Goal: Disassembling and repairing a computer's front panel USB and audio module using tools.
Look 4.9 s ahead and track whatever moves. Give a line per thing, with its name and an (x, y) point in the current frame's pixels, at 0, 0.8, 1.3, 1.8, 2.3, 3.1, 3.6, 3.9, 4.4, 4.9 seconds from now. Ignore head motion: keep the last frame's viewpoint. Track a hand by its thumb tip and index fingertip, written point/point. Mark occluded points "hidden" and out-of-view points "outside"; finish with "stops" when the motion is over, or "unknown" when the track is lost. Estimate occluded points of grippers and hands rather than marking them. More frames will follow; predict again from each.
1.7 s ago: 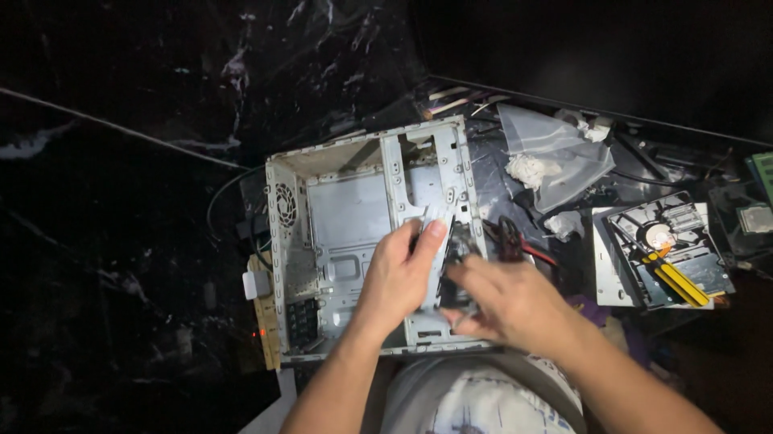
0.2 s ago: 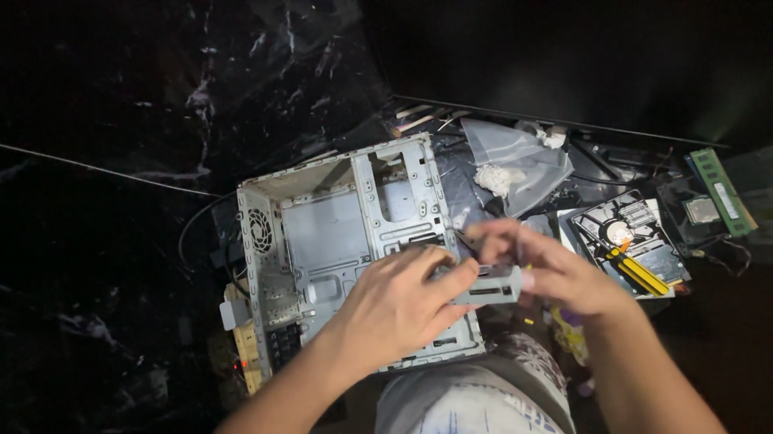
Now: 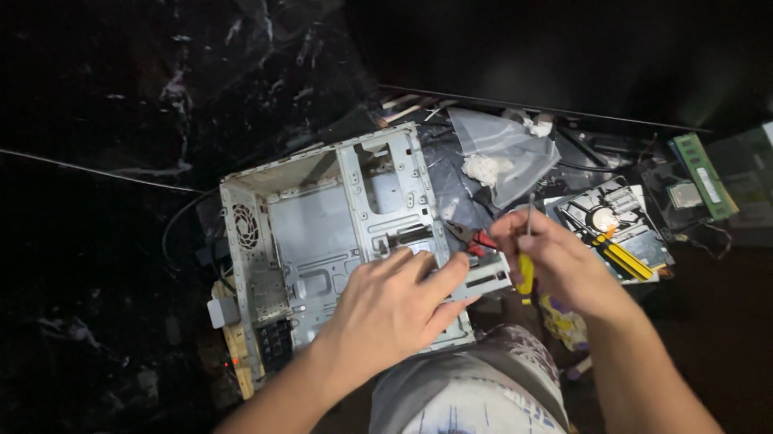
metal front panel USB/audio module with cables: (469, 280) (444, 271) (445, 272) (436, 255) (435, 255) (436, 260) (433, 261) (474, 315) (480, 327) (367, 264)
yellow-handled flathead screwdriver: (527, 259) (543, 295) (529, 290) (499, 275) (503, 273) (506, 286) (521, 302) (575, 325) (572, 339) (502, 295)
left hand: (468, 310)/(465, 266) (459, 287)/(435, 270) (447, 287)/(428, 279) (449, 276)/(417, 271) (443, 271)/(412, 265) (445, 278)/(419, 271) (437, 278)/(411, 267) (440, 313)/(453, 284) (451, 333)/(467, 305) (360, 253)/(372, 248)
right hand: (525, 243)/(496, 230) (544, 317)/(516, 278) (538, 314)/(508, 274) (528, 323)/(488, 260) (533, 313)/(489, 260) (517, 320)/(485, 271) (523, 334)/(500, 290) (569, 349)/(564, 313) (591, 375)/(555, 339) (496, 315)/(488, 284)

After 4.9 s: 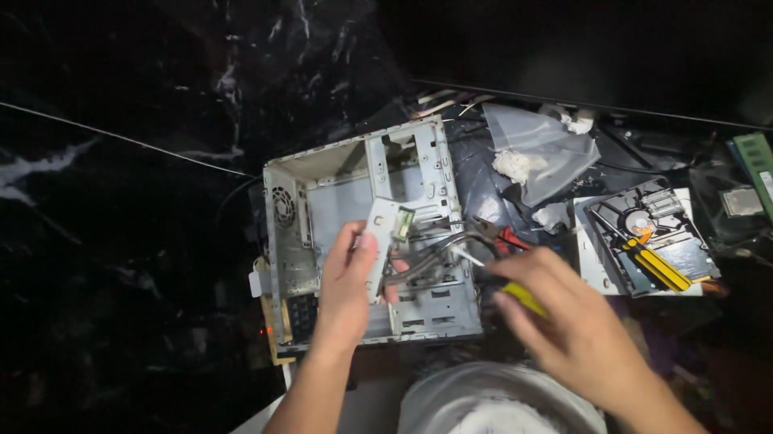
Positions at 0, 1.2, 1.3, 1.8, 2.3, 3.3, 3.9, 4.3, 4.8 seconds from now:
metal front panel USB/audio module with cables: (380, 247) (375, 275) (379, 269) (397, 268) (394, 270) (394, 303) (387, 313) (394, 315) (388, 305)
yellow-handled flathead screwdriver: (507, 285) (436, 299) (450, 306) (498, 331) (562, 365) (458, 302) (448, 305) (453, 311) (494, 290)
left hand: (374, 235)/(387, 232) (350, 259)/(385, 270) (354, 253)/(389, 268) (373, 248)/(415, 267) (373, 252)/(406, 266) (361, 285)/(387, 280) (358, 294)/(387, 254) (364, 295)/(394, 259) (361, 291)/(381, 250)
right hand: (500, 304)/(494, 272) (452, 342)/(411, 312) unknown

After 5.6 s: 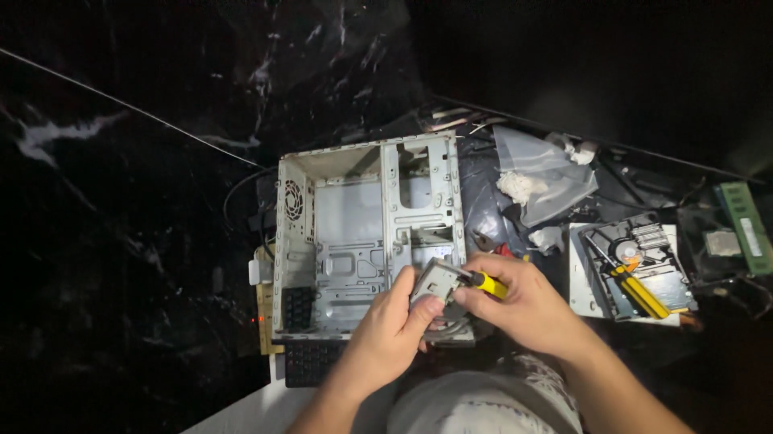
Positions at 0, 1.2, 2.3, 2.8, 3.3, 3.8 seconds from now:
metal front panel USB/audio module with cables: (432, 289) (453, 294) (359, 280) (354, 286) (361, 288) (366, 285)
yellow-handled flathead screwdriver: (478, 280) (501, 285) (461, 248) (416, 243) (407, 238) (408, 241)
left hand: (439, 299)/(430, 296) (485, 321)/(459, 270) (388, 290)/(359, 252) (351, 272)/(357, 243) (361, 273)/(370, 250) (371, 267)/(380, 249)
right hand: (460, 299)/(456, 292) (489, 300)/(482, 278) (482, 257)/(464, 233) (434, 266)/(417, 236) (428, 254)/(419, 232) (436, 269)/(420, 233)

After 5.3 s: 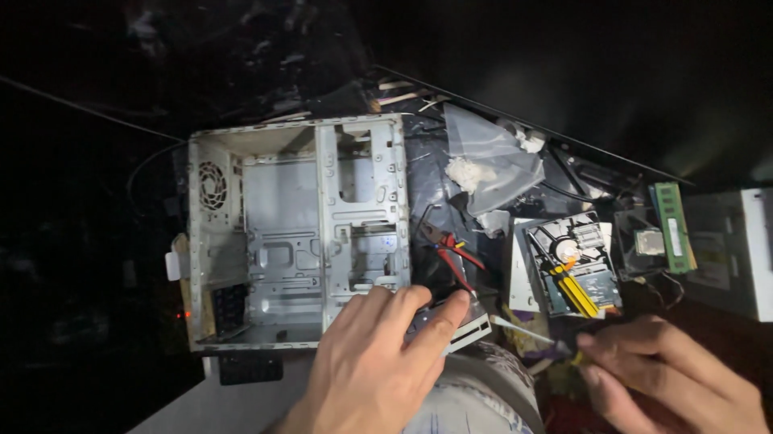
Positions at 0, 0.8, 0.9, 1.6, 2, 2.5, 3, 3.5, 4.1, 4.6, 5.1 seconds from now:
metal front panel USB/audio module with cables: (447, 332) (298, 301) (282, 312) (291, 353) (316, 320) (339, 309) (349, 306) (347, 282) (372, 286) (372, 291) (358, 259)
yellow-handled flathead screwdriver: (562, 348) (456, 291) (408, 293) outside (364, 371) (382, 386) (414, 323) (443, 355) (456, 340) (439, 336) (439, 340)
left hand: (436, 357)/(463, 299) (298, 309)/(289, 275) (283, 312)/(281, 275) (239, 356)/(278, 293) (304, 303)/(329, 272) (318, 287)/(346, 290) (328, 273)/(368, 264) (329, 264)/(341, 228) (400, 306)/(347, 253) (393, 310)/(341, 261) (332, 269)/(313, 226)
right hand: (585, 361)/(590, 347) (454, 313)/(453, 279) (405, 305)/(414, 269) (338, 371)/(329, 372) (376, 375)/(336, 319) (368, 375)/(361, 329) (404, 375)/(405, 307) (448, 375)/(439, 333) (462, 366)/(457, 318) (437, 365)/(438, 312) (442, 369)/(438, 318)

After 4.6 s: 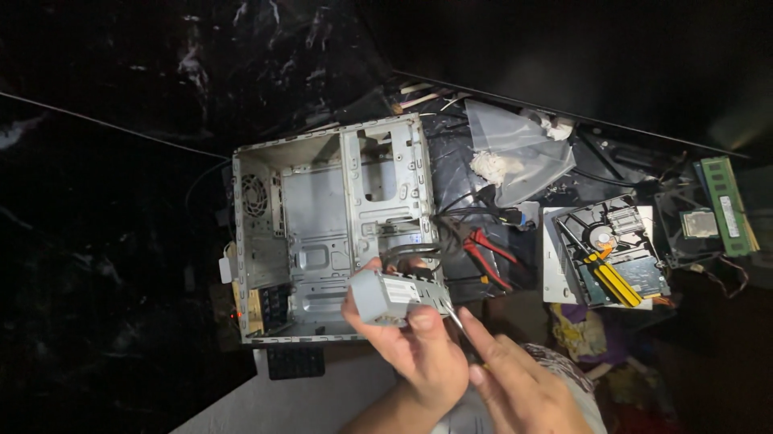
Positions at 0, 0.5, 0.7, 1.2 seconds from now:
metal front panel USB/audio module with cables: (399, 297) (387, 267) (371, 273) (364, 301)
yellow-handled flathead screwdriver: (471, 342) (473, 346) (486, 342) (434, 320)
left hand: (418, 315)/(370, 269) (362, 277)/(345, 238) (329, 270)/(350, 235) (323, 296)/(356, 264)
right hand: (471, 371)/(468, 318) (477, 376)/(470, 324) (473, 360)/(470, 320) (416, 338)/(418, 319)

